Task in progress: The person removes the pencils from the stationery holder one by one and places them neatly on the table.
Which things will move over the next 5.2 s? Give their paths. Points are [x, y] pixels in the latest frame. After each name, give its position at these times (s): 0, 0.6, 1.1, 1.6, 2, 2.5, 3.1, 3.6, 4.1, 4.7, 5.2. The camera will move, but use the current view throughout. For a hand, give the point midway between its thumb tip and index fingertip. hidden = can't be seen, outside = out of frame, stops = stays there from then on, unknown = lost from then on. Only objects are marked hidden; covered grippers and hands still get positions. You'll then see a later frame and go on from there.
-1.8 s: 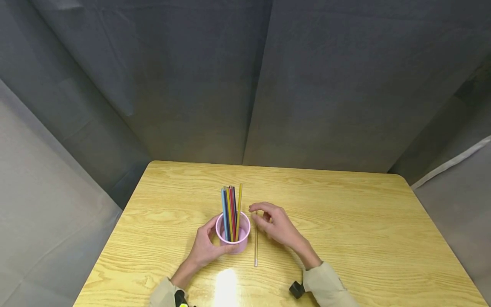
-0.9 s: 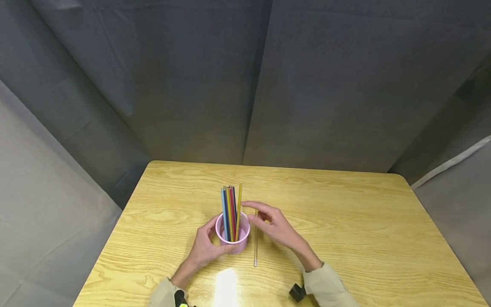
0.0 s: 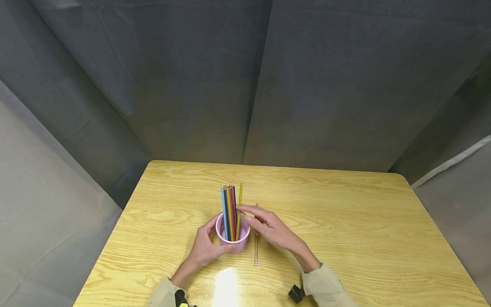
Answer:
yellow pencil: [239, 211] [242, 211] [245, 211] [250, 210] [254, 207] [257, 204] [261, 201] [266, 203] [266, 211] [266, 223] [263, 229]
right hand: [250, 211] [251, 211] [254, 210] [257, 210] [262, 206] [267, 202] [272, 198] [276, 198] [272, 203] [272, 213] [269, 219]

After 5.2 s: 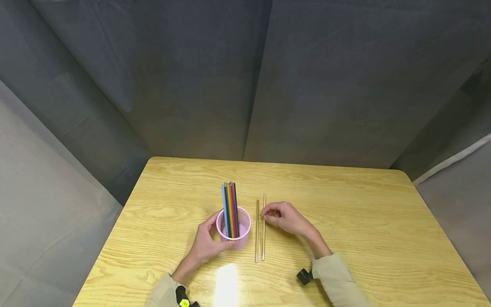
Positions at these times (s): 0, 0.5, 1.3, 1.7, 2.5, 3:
right hand: [269, 216] [268, 218] [268, 218] [267, 213] [262, 206] [259, 208]

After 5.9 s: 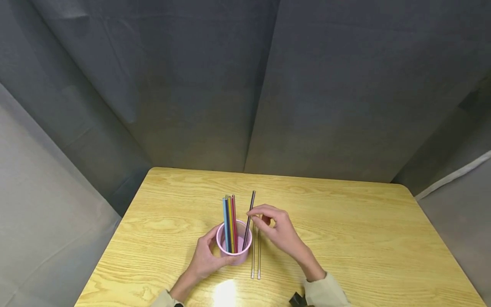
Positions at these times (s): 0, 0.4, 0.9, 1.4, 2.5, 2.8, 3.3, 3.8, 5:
dark blue pencil: [249, 221] [254, 218] [260, 214] [267, 210] [269, 224] [268, 232] [265, 241] [264, 244] [264, 246]
right hand: [257, 216] [264, 211] [272, 206] [279, 201] [275, 212] [273, 218] [270, 227] [270, 229] [266, 219]

